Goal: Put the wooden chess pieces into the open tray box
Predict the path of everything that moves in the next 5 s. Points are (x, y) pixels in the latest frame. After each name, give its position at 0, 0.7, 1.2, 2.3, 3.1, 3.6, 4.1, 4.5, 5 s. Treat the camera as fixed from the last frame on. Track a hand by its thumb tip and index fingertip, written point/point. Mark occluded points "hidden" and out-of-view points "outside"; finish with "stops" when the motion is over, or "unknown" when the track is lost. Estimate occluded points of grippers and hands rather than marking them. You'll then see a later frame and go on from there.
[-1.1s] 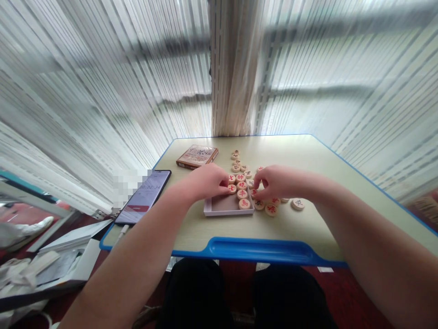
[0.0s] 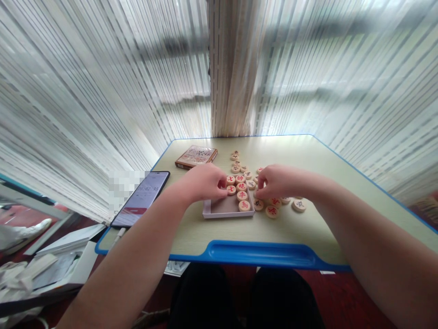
round wooden chess piece with red character: (257, 194) (248, 175) (241, 174) (231, 189) stops
left hand: (228, 190)/(222, 191) (245, 185)/(239, 173) (243, 180)/(240, 172) (231, 192)/(227, 188) (234, 191)/(231, 188) (234, 191)/(231, 186) (234, 191)/(228, 188) (234, 191)/(228, 187) (235, 185)/(228, 186)
right hand: (258, 194)/(264, 194) (247, 177)/(249, 179) (244, 174)/(244, 177) (244, 161)/(249, 166) (244, 159)/(249, 163) (246, 157)/(251, 162) (249, 154)/(252, 162) (245, 160)/(250, 166) (258, 165)/(263, 165)

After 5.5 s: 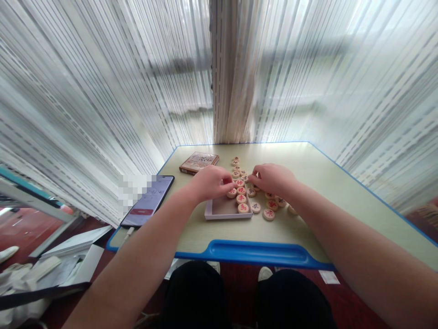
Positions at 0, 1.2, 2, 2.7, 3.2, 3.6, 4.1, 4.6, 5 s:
round wooden chess piece with red character: (255, 184) (239, 172) (235, 171) (236, 169) (233, 169) (233, 171) (234, 171) (232, 172) (220, 192)
left hand: (238, 184)/(230, 187) (234, 177)/(234, 166) (234, 176)/(233, 172) (236, 177)/(236, 169) (235, 175)/(233, 168) (233, 177)/(236, 169) (236, 179)/(235, 168) (233, 178)/(232, 171) (218, 196)/(217, 191)
right hand: (249, 176)/(255, 178) (237, 175)/(236, 170) (238, 170)/(236, 176) (237, 169)/(239, 172) (236, 170)/(237, 173) (236, 170)/(239, 174) (237, 170)/(240, 174) (239, 167)/(241, 172) (244, 165)/(246, 169)

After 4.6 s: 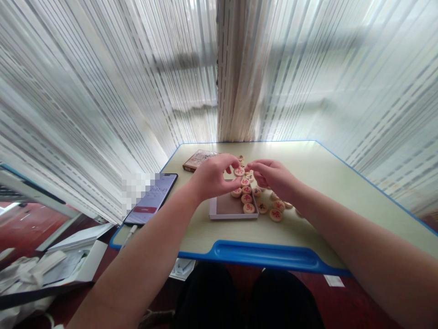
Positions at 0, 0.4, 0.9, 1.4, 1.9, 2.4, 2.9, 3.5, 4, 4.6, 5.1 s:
round wooden chess piece with red character: (239, 171) (225, 192) (230, 201) (233, 202) (235, 202) stops
left hand: (239, 177)/(238, 170) (223, 196)/(222, 190) (229, 206)/(226, 198) (233, 207)/(224, 203) (234, 207)/(226, 202) (230, 204)/(227, 203) (232, 204)/(227, 204) (229, 192)/(227, 194) (226, 192)/(225, 194) (225, 190)/(224, 192) (230, 184)/(229, 184)
right hand: (246, 166)/(248, 172) (251, 164)/(253, 168) (254, 161)/(257, 164) (254, 161)/(257, 164) (254, 159)/(256, 164) (254, 161)/(255, 165) (251, 163)/(251, 169) (249, 175)/(248, 178) (250, 178)/(249, 184) (273, 206)/(266, 201) (281, 211)/(269, 204)

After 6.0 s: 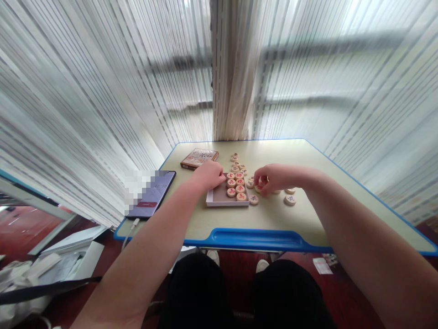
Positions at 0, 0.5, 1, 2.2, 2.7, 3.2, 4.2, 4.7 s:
round wooden chess piece with red character: (263, 183) (244, 171) (237, 167) (237, 164) (235, 173) (232, 187) stops
left hand: (222, 176)/(220, 180) (235, 171)/(236, 174) (241, 165)/(235, 170) (241, 170)/(238, 161) (240, 182)/(237, 174) (235, 194)/(231, 185) (231, 195)/(225, 187) (229, 196)/(226, 189)
right hand: (264, 193)/(258, 188) (243, 175)/(241, 170) (238, 175)/(236, 165) (239, 164)/(241, 158) (240, 161)/(239, 160) (246, 152)/(242, 160) (242, 163)/(242, 165) (243, 163)/(242, 166)

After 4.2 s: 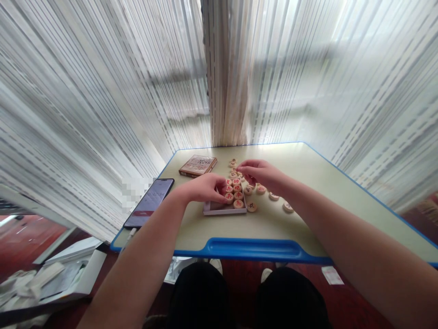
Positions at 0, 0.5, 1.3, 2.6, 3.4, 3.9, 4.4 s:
round wooden chess piece with red character: (261, 189) (261, 189) (261, 189) (251, 177) (233, 174) (234, 173) (231, 179)
left hand: (227, 202)/(222, 194) (226, 203)/(223, 195) (240, 179)/(235, 180) (231, 174)/(229, 170) (235, 178)/(229, 175) (228, 176)/(233, 169) (232, 184)/(231, 180)
right hand: (237, 169)/(237, 171) (238, 169)/(238, 172) (256, 167)/(256, 171) (250, 182)/(250, 175) (234, 175)/(233, 176) (235, 176)/(236, 171) (240, 174)/(240, 174)

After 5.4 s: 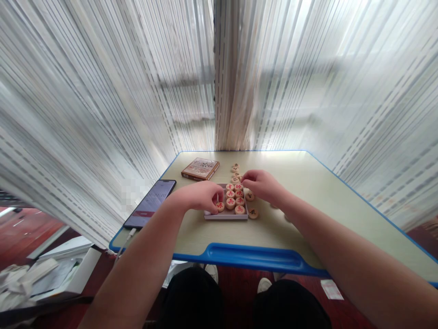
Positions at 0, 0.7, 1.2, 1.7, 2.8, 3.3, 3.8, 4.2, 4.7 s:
round wooden chess piece with red character: (231, 202) (231, 202) (231, 202) (231, 202) (231, 202) (231, 202) (231, 202) (233, 193) (233, 193)
round wooden chess piece with red character: (220, 207) (220, 208) (222, 210) (225, 209) (229, 212) (230, 211) (230, 211) (232, 200) (232, 200)
shallow white open tray box: (227, 203) (227, 203) (227, 203) (227, 203) (227, 203) (227, 203) (227, 202) (228, 193) (229, 192)
left hand: (216, 211)/(220, 205) (212, 212)/(220, 206) (215, 214)/(219, 207) (217, 214)/(217, 207) (223, 214)/(217, 206) (224, 215)/(218, 207) (224, 213)/(218, 205) (226, 194)/(224, 191) (228, 173)/(238, 165)
right hand: (244, 182)/(241, 184) (247, 180)/(243, 182) (246, 182)/(241, 183) (244, 184)/(240, 185) (244, 184)/(241, 184) (242, 221)/(234, 175) (243, 221)/(233, 180) (242, 213)/(237, 176) (269, 173)/(265, 170)

